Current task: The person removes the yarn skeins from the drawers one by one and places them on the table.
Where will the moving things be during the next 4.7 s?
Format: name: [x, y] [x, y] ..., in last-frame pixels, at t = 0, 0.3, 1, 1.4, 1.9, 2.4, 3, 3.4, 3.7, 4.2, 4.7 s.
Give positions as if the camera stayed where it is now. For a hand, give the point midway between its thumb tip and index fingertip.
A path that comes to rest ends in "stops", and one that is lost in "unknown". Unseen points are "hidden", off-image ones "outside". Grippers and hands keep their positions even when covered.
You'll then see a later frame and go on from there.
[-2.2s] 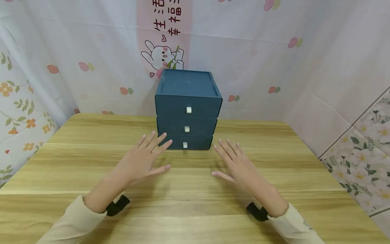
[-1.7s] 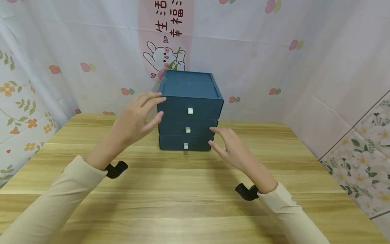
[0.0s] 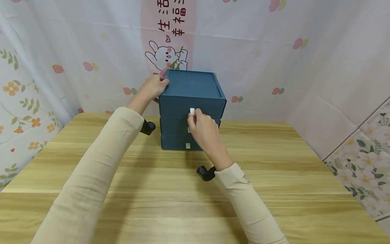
blue drawer with white pull tab: [192, 106] [192, 107] [192, 112] [193, 116] [194, 122] [195, 131] stops
right hand: [194, 118] [194, 118] [195, 127] [197, 132] [201, 142] [205, 154] [206, 135] [204, 121] [204, 129] [209, 135] [207, 136]

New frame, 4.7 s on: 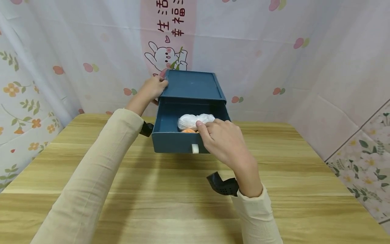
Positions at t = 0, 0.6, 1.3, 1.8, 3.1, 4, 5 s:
orange yarn skein: [193, 131] [191, 132] [192, 125] [208, 107] [246, 142] [235, 158] [235, 160]
right hand: [206, 137] [207, 136] [203, 135] [208, 118] [244, 143] [236, 155] [243, 108]

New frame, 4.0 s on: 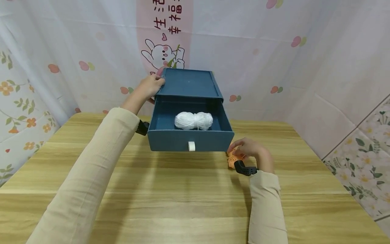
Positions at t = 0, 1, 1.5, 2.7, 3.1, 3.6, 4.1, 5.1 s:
white yarn skein: [194, 121] [194, 121] [194, 121] [188, 125] [190, 124] [192, 112] [202, 101] [250, 129]
right hand: [234, 153] [241, 107] [206, 111] [207, 131] [205, 128] [201, 120] [216, 112] [257, 135]

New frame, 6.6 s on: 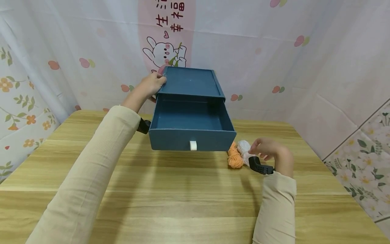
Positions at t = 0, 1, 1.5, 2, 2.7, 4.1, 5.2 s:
blue drawer with white pull tab: [193, 131] [193, 131] [193, 131] [192, 131] [192, 130] [191, 124] [190, 109]
right hand: [252, 153] [253, 126] [219, 148] [197, 157] [198, 157] [194, 148] [191, 122]

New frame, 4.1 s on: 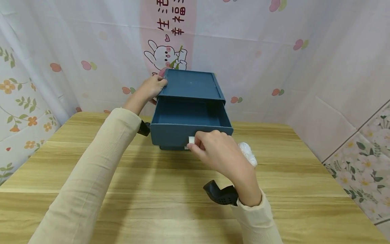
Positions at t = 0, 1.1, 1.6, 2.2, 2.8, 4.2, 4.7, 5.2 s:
blue drawer with white pull tab: [191, 127] [190, 111] stops
blue drawer with white pull tab: hidden [185, 128] [185, 128] [185, 128] [188, 127] [188, 131] [188, 137] [188, 144]
right hand: [195, 150] [191, 124] [191, 119] [190, 118] [194, 129] [192, 144] [194, 152] [193, 164]

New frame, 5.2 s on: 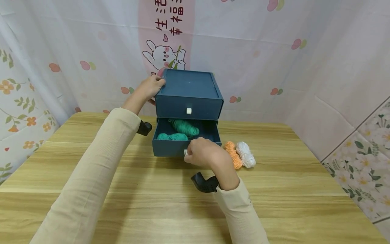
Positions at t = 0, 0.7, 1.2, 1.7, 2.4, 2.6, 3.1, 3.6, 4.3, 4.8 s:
blue drawer with white pull tab: [186, 143] [187, 152] stops
tapered green yarn skein: [185, 127] [185, 127] [185, 127] [185, 127] [181, 138] [182, 139] [185, 140] [194, 134] [242, 130] [262, 142]
right hand: [191, 163] [193, 174] [192, 176] [188, 142] [183, 140] [183, 143] [187, 146] [196, 137] [243, 129] [262, 140]

